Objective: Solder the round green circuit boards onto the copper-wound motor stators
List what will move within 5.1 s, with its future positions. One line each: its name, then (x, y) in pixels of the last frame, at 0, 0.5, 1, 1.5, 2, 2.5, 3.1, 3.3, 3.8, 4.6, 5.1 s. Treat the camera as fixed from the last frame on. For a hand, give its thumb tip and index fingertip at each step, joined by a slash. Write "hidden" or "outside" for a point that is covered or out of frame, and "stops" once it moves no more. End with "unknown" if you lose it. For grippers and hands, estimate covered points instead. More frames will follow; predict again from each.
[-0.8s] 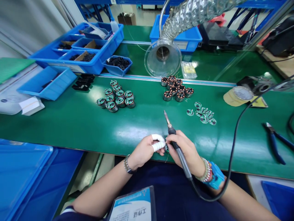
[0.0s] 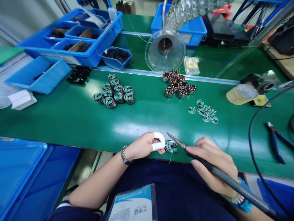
soldering iron with dark handle: (212, 169) (213, 174) (213, 175) (193, 156) (189, 149) (189, 149) (189, 150) (201, 160) (218, 176) stops
left hand: (167, 146)/(164, 147) (166, 146)/(164, 148) (166, 146)/(165, 146) (166, 146)/(165, 147) (163, 140)/(167, 137) (171, 144)/(172, 145) (167, 145)/(168, 146) (166, 146)/(167, 147) (167, 146)/(167, 147) (166, 146)/(169, 149) (167, 146)/(169, 148)
right hand: (194, 161)/(187, 150) (194, 163)/(183, 158) (193, 164)/(183, 159) (177, 155)/(175, 144) (174, 147)/(171, 137) (175, 147)/(172, 137) (175, 149)/(172, 138) (185, 152)/(182, 144) (197, 164)/(188, 160) stops

